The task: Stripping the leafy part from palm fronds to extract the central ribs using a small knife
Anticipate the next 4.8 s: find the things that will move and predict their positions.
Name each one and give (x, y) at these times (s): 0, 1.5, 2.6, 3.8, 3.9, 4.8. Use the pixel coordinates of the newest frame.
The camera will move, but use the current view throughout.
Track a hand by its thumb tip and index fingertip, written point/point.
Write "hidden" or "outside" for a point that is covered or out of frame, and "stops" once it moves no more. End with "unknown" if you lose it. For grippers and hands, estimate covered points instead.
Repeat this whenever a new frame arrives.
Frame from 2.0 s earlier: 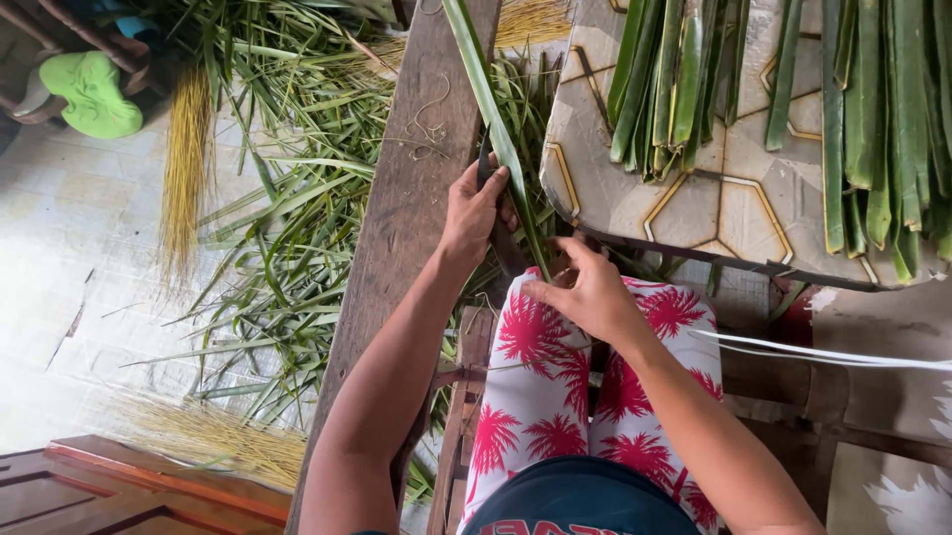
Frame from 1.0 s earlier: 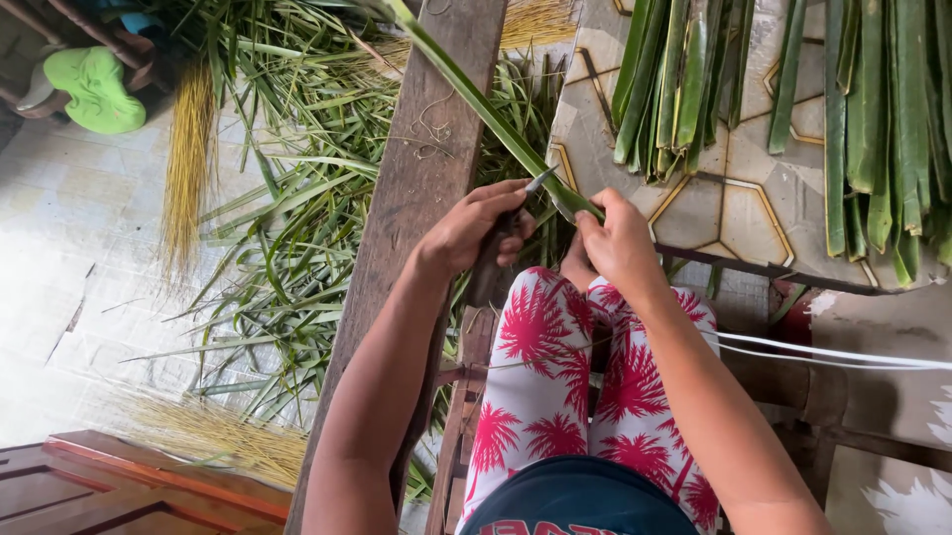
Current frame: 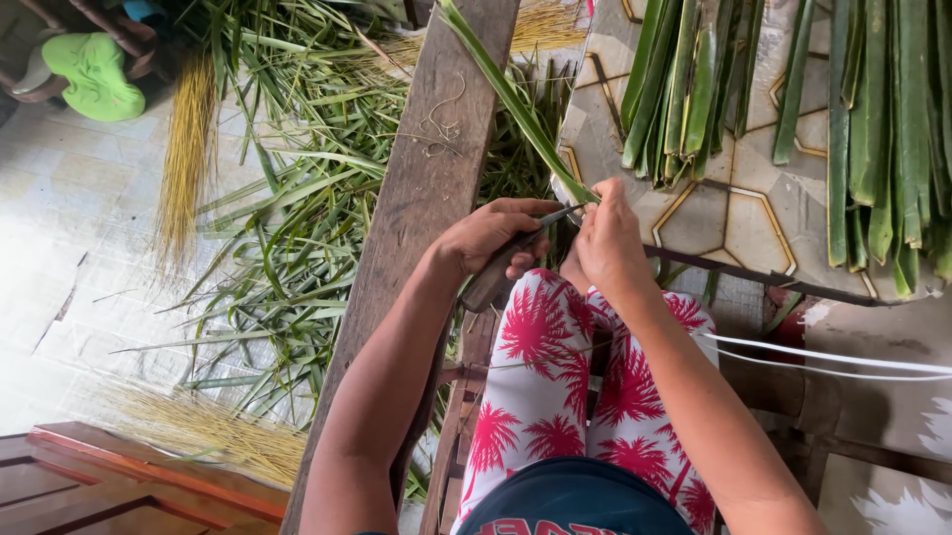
small knife with dark handle: (515, 250) (508, 241) (473, 213) (471, 217) (470, 213) (458, 211)
palm leaflet with central rib: (513, 104) (481, 113) (474, 128) (517, 193) (520, 200) (557, 267)
left hand: (534, 225)/(555, 204) (513, 194)/(528, 190) (480, 168)/(486, 156) (479, 167)/(491, 157) (472, 166)/(481, 151) (458, 162)/(464, 151)
right hand: (594, 211)/(592, 197) (541, 235)/(552, 205) (546, 245)/(539, 224) (637, 396)/(640, 380) (653, 422)/(652, 396) unknown

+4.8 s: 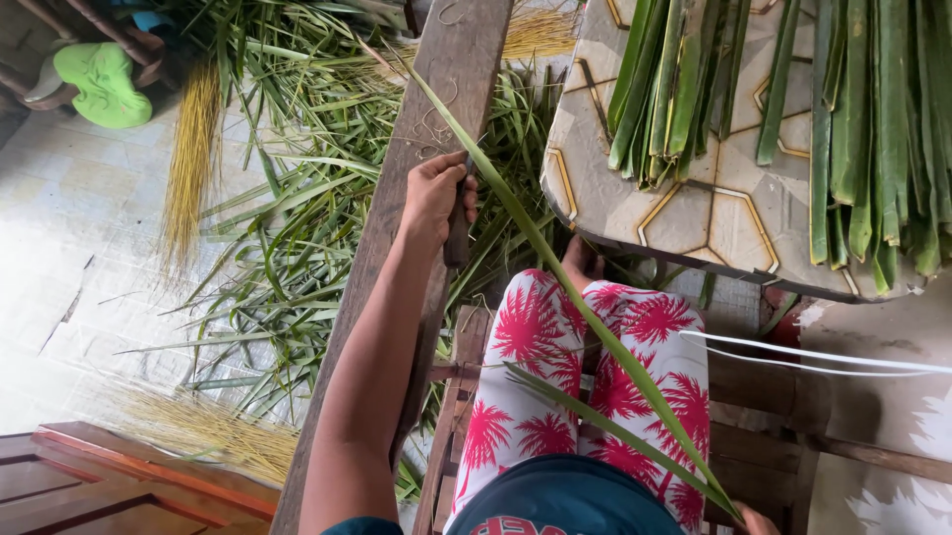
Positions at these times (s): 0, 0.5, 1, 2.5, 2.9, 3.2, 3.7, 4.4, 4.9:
small knife with dark handle: (458, 211) (457, 212) (458, 204) (494, 197) (492, 197) (493, 195) (493, 193) (495, 180) (516, 218)
palm leaflet with central rib: (553, 267) (594, 320) (605, 349) hidden hidden hidden hidden (511, 260) (535, 130)
left hand: (460, 163)/(465, 153) (458, 164)/(461, 154) (464, 161)/(467, 157) (507, 203)/(511, 199) (506, 200)/(509, 196) (507, 199)/(509, 193) (507, 197)/(511, 186) (509, 181)/(510, 173) (534, 186)/(522, 162)

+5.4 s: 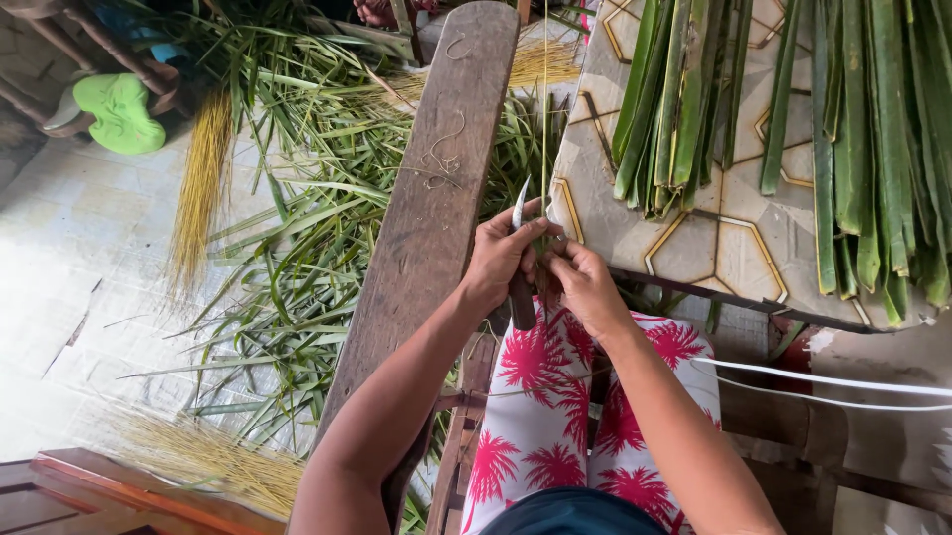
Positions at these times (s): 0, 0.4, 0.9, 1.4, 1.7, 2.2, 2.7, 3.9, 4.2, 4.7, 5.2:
small knife with dark handle: (519, 256) (515, 255) (521, 262) (522, 268) (521, 272) (517, 273) (517, 277) (508, 267) (504, 262) (502, 255) (501, 254)
palm leaflet with central rib: (544, 134) (523, 142) (510, 137) (500, 149) (503, 153) (503, 153) (506, 151) (544, 238) (550, 249) (545, 241) (553, 253)
left hand: (544, 220)/(541, 204) (521, 204)/(532, 204) (537, 228)/(547, 215) (536, 239)/(544, 229) (538, 242)/(546, 229) (539, 246)/(546, 237) (538, 246)/(545, 238) (529, 233)/(537, 229) (524, 228)/(532, 225) (520, 226)/(528, 219) (517, 222)/(525, 215)
right hand: (539, 251)/(535, 254) (561, 252)/(558, 254) (564, 241)/(561, 242) (554, 244)/(549, 247) (558, 250)/(550, 249) (565, 257)/(554, 252) (573, 272)/(559, 269) (613, 368)/(600, 355) (627, 397)/(612, 384) (661, 435)/(639, 429) (684, 461)/(661, 458)

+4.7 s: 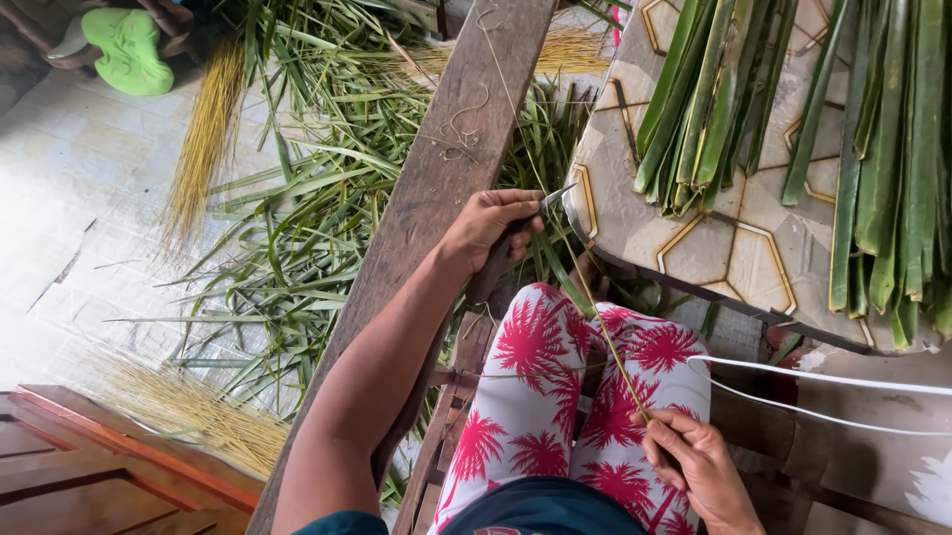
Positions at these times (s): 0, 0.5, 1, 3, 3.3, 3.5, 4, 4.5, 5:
small knife with dark handle: (513, 233) (512, 232) (507, 228) (364, 185) (372, 178) (429, 195) (531, 265) stops
palm leaflet with central rib: (558, 223) (563, 237) (566, 241) hidden (627, 361) (594, 280) (558, 159) (554, 131) (556, 133)
left hand: (534, 205)/(543, 199) (532, 200)/(540, 195) (528, 195)/(537, 189) (362, 131)/(365, 119) (368, 125)/(371, 112) (437, 140)/(439, 130) (555, 235)/(559, 227) (560, 237)/(571, 225) (556, 232)/(567, 216)
right hand: (653, 427)/(630, 420) (670, 456)/(648, 451) (678, 465)/(655, 463) unknown

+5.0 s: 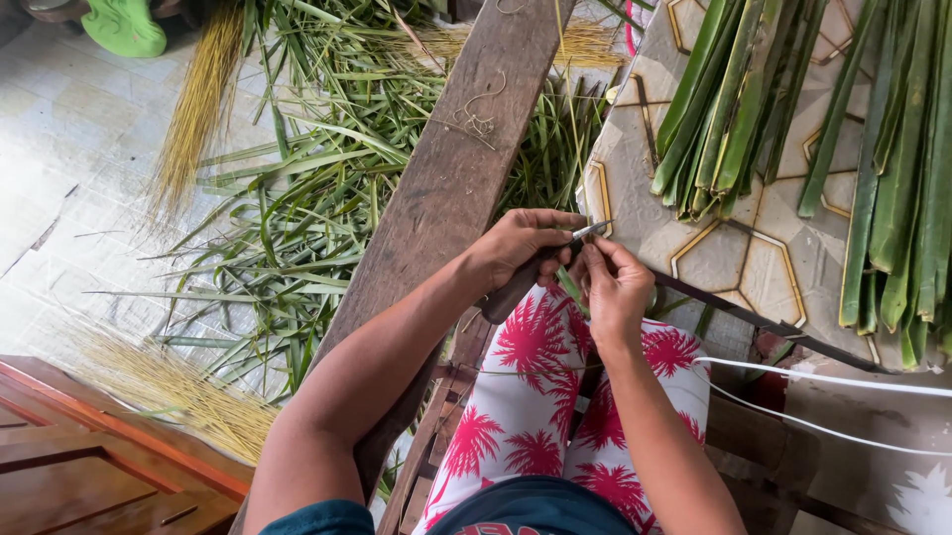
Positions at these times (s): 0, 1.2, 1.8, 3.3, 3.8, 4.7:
small knife with dark handle: (540, 263) (535, 258) (523, 250) (522, 224) (521, 224) (526, 231)
palm leaflet with central rib: (574, 134) (559, 158) (554, 173) (568, 254) (574, 264) (616, 324)
left hand: (566, 235)/(578, 220) (559, 236)/(565, 227) (549, 224)/(557, 216) (539, 196)/(549, 199) (540, 194)/(550, 195) (547, 209)/(560, 202)
right hand: (588, 247)/(583, 240) (581, 278)/(575, 270) (580, 307)/(572, 299) (639, 449)/(626, 436) (658, 479)/(659, 462) (684, 489)/(683, 472)

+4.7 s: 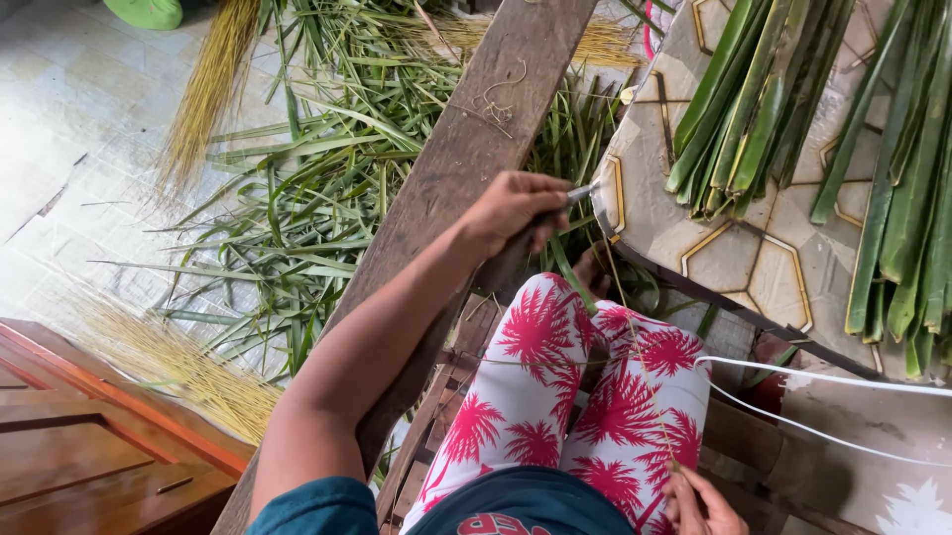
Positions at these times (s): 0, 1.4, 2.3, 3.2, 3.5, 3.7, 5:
small knife with dark handle: (538, 218) (529, 214) (559, 270) (539, 217) (543, 232) (544, 226) (533, 218)
palm leaflet with central rib: (617, 320) (575, 225) (615, 269) (606, 284) (605, 249) (601, 236) (627, 347)
left hand: (561, 197)/(574, 191) (550, 185)/(559, 182) (594, 249)/(601, 245) (561, 191)/(566, 184) (567, 203)/(573, 194) (565, 200)/(574, 188) (553, 184)/(556, 182)
right hand: (677, 483)/(676, 467) (636, 422)/(629, 404) (617, 260)/(607, 258) (614, 320)/(605, 309) (613, 256)/(600, 248) (609, 232)/(597, 226) (653, 403)/(642, 387)

